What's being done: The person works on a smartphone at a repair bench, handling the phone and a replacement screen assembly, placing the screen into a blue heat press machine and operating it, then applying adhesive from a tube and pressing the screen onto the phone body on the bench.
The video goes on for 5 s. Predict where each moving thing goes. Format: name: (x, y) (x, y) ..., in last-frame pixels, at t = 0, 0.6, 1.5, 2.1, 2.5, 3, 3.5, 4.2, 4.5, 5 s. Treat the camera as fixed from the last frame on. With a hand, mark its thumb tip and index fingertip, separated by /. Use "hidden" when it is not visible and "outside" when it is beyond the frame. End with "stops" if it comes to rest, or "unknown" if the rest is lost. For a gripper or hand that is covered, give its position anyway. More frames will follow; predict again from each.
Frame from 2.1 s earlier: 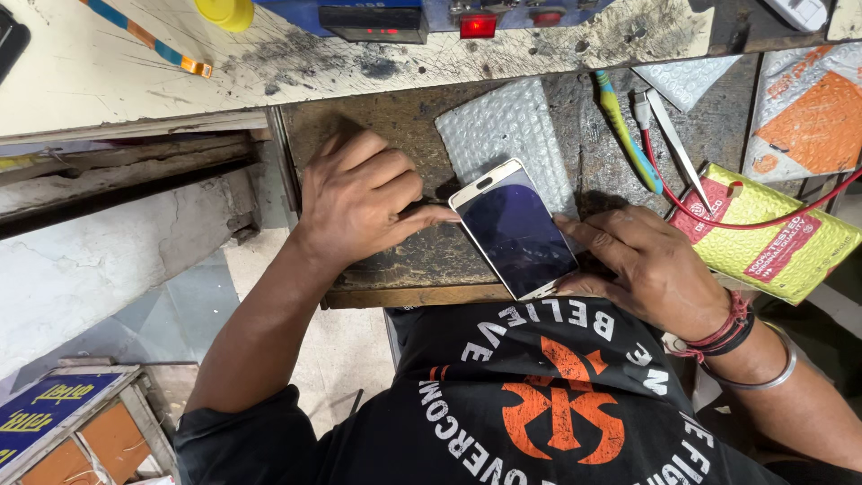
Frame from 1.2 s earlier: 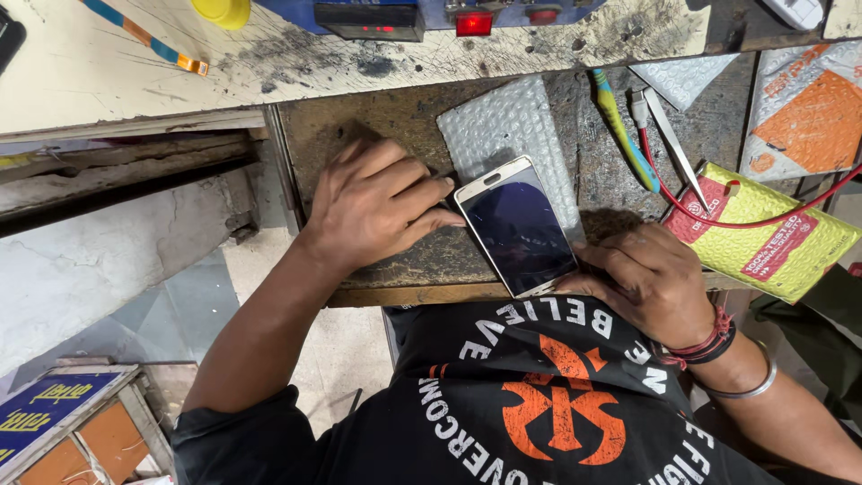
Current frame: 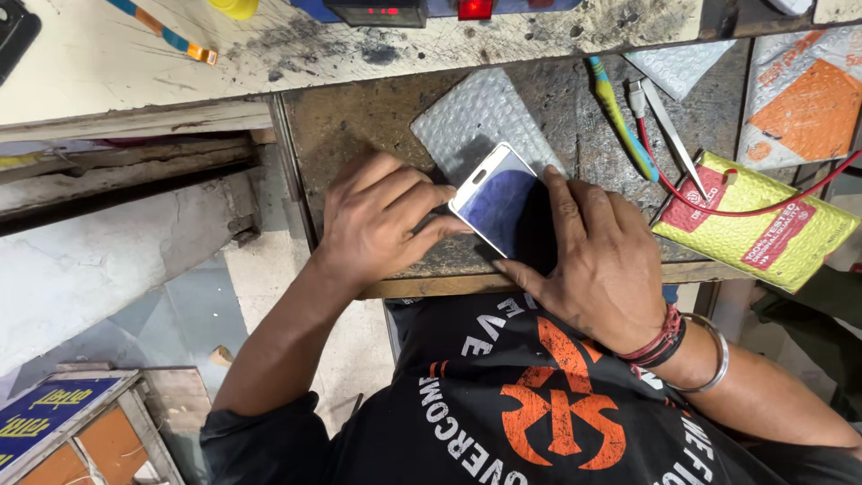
gold-framed phone screen assembly: (512, 210) (519, 219) (524, 219) (528, 217) (529, 217) (557, 199) (569, 192) (557, 183) stops
small yellow adhesive tube: hidden hidden (401, 277) (398, 280) (396, 279) (431, 237) (435, 238) (441, 240) (424, 250) (410, 264)
left hand: (470, 230)/(443, 195) (455, 247)/(444, 216) (446, 245)/(442, 227) (441, 251)/(437, 236) (440, 249)/(435, 235) (474, 200)/(465, 196) (505, 186)/(488, 180) (484, 204)/(475, 204) (462, 217)/(453, 225) (446, 228)/(443, 232)
right hand: (506, 268)/(552, 166) (526, 267)/(563, 177) (531, 271)/(569, 176) (531, 271)/(571, 177) (532, 275)/(572, 175) (579, 275)/(579, 184) (599, 264)/(593, 180) (560, 262)/(599, 153) (552, 262)/(591, 146) (556, 253)/(594, 144)

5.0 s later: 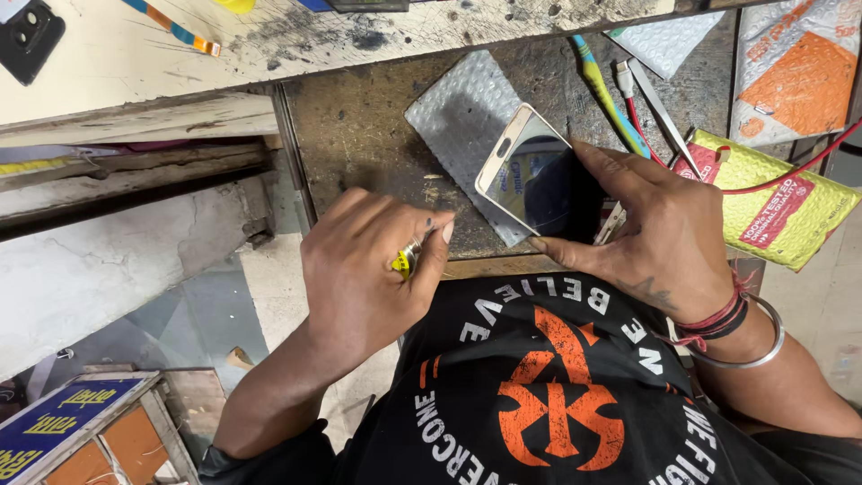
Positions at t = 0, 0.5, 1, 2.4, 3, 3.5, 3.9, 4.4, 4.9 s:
gold-framed phone screen assembly: (541, 179) (540, 179) (539, 179) (535, 179) (538, 152) (538, 152) (521, 154) (522, 170) (543, 171)
small yellow adhesive tube: (404, 261) (393, 274) (388, 289) (383, 291) (396, 193) (395, 190) (395, 202) (387, 238) (386, 264)
left hand: (437, 226)/(434, 230) (431, 240)/(422, 245) (427, 255)/(409, 268) (418, 259)/(413, 258) (421, 181)/(413, 179) (420, 178)/(414, 176) (425, 186)/(418, 185) (421, 210)/(412, 210) (422, 233)/(415, 231)
right hand: (547, 248)/(579, 140) (540, 245)/(579, 139) (542, 242)/(580, 141) (540, 234)/(572, 133) (632, 110)/(646, 67) (848, 46)/outside (553, 214)/(579, 123) (547, 226)/(571, 122) (561, 230)/(592, 128)

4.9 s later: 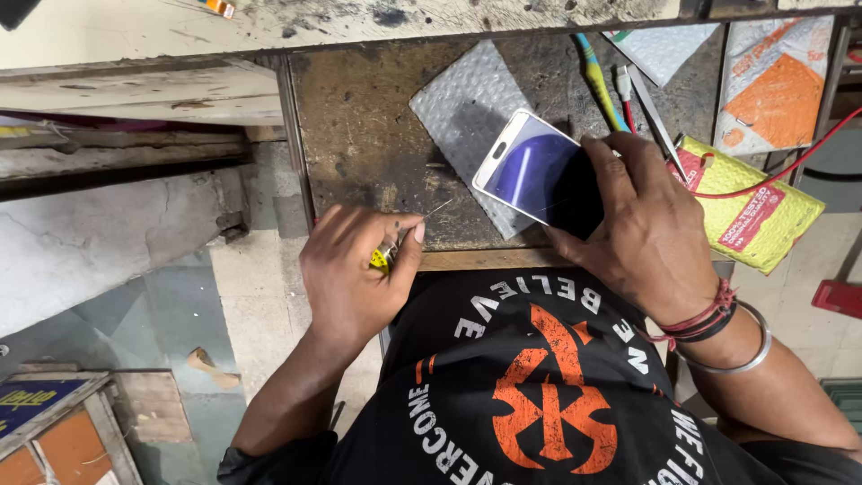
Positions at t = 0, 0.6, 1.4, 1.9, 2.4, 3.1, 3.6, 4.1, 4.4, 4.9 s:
gold-framed phone screen assembly: (541, 172) (546, 175) (542, 174) (540, 169) (537, 168) (534, 166) (526, 156) (523, 155) (531, 156) (540, 154)
small yellow adhesive tube: (381, 256) (386, 283) (383, 296) (376, 304) (372, 309) (369, 306) (388, 280) (395, 276) (386, 278) (380, 287)
left hand: (420, 226)/(413, 224) (417, 241)/(422, 214) (413, 253)/(419, 227) (408, 260)/(414, 234) (404, 266)/(407, 242) (402, 269)/(403, 241) (424, 250)/(423, 224) (432, 248)/(431, 220) (424, 248)/(423, 220) (415, 251)/(411, 218)
right hand: (555, 232)/(591, 133) (550, 233)/(606, 140) (544, 235)/(601, 138) (541, 232)/(599, 137) (536, 230)/(597, 137) (533, 229)/(589, 130) (540, 221)/(586, 123) (520, 218)/(575, 112) (542, 209)/(577, 120) (550, 214)/(587, 112)

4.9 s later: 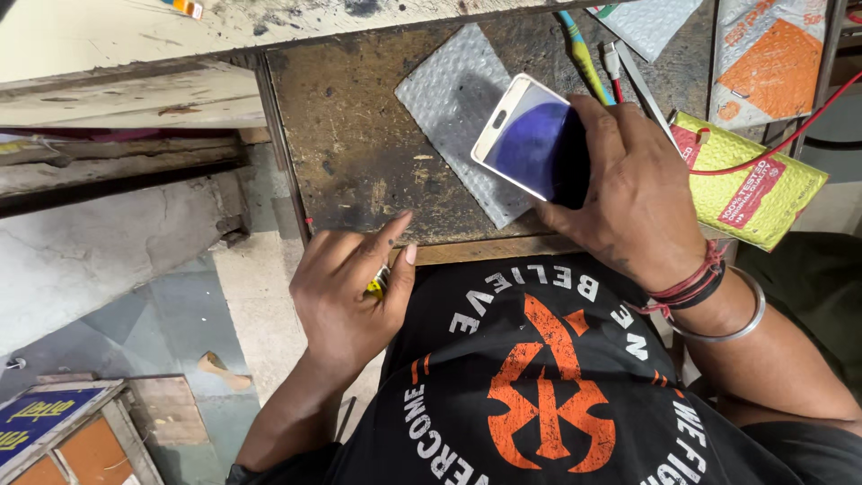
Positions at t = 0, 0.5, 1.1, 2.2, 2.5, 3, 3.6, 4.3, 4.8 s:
gold-framed phone screen assembly: (533, 140) (543, 129) (537, 122) (538, 126) (538, 125) (540, 117) (546, 122) (546, 117) (549, 112)
small yellow adhesive tube: (376, 284) (390, 300) (386, 310) (312, 278) (322, 296) (347, 318) (328, 297) (329, 315) (345, 328)
left hand: (410, 246)/(403, 213) (415, 257)/(421, 227) (408, 265)/(415, 237) (338, 230)/(333, 210) (350, 244)/(349, 230) (379, 269)/(378, 249) (359, 247)/(356, 228) (363, 269)/(360, 254) (380, 285)/(377, 270)
right hand: (547, 202)/(579, 94) (543, 188)/(595, 89) (533, 185)/(589, 80) (541, 188)/(594, 75) (537, 188)/(593, 72) (538, 185)/(592, 66) (537, 194)/(595, 71) (538, 186)/(594, 65) (540, 179)/(597, 66)

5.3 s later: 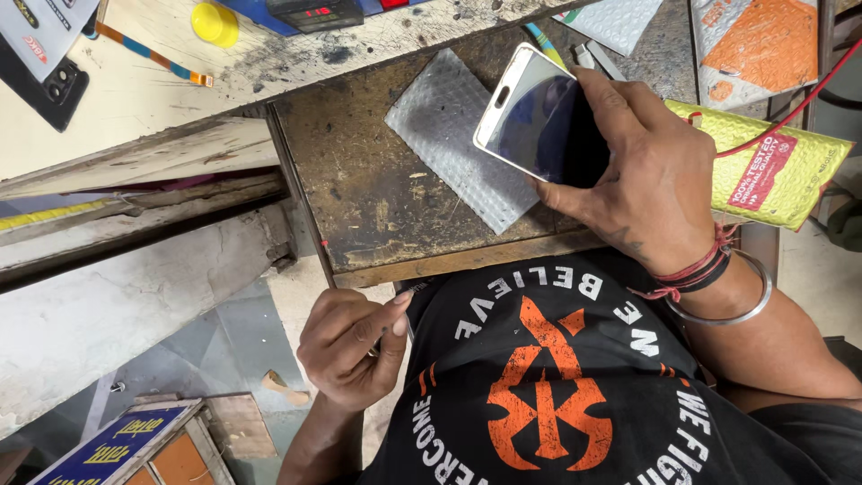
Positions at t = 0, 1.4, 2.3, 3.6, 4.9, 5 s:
gold-framed phone screen assembly: (543, 117) (547, 105) (543, 90) (548, 65) outside outside
left hand: (408, 310)/(402, 297) (427, 320)/(428, 305) (445, 324)/(447, 307) (462, 338)/(471, 313) (432, 322)/(434, 309) (429, 321)/(432, 307)
right hand: (540, 186)/(584, 66) (540, 179)/(590, 53) (528, 164)/(591, 39) (526, 142)/(604, 14) (622, 38)/outside (637, 20)/outside

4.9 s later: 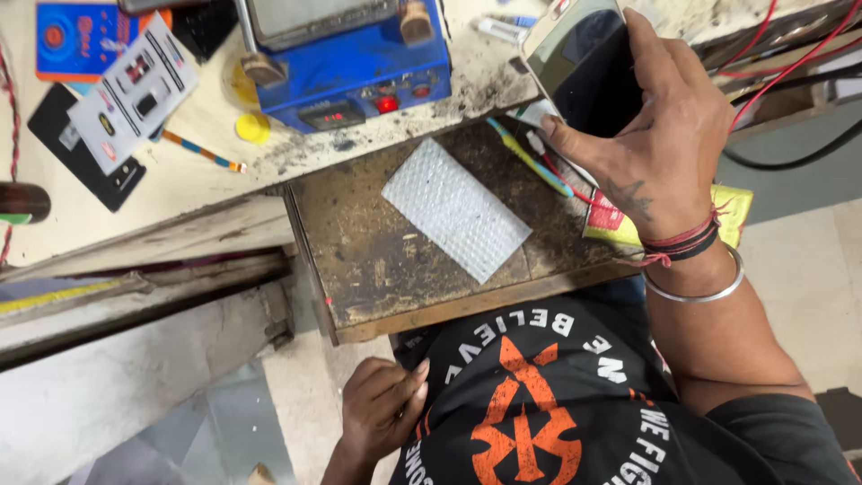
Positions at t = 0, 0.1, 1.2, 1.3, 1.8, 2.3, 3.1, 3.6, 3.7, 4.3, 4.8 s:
gold-framed phone screen assembly: (586, 65) (596, 52) outside outside outside (661, 10) outside outside outside outside outside
small yellow adhesive tube: hidden hidden hidden hidden hidden (311, 336) (254, 65) hidden hidden hidden hidden
left hand: (424, 382)/(424, 367) (421, 380)/(423, 366) (395, 329)/(393, 319) (381, 327)/(379, 317) (319, 306)/(313, 297) (327, 300)/(316, 291) (308, 28)/outside (335, 34)/outside (335, 35)/outside (336, 41)/outside (338, 33)/outside
right hand: (553, 130)/(633, 26) (563, 118)/(647, 17) outside outside outside outside outside outside outside outside outside

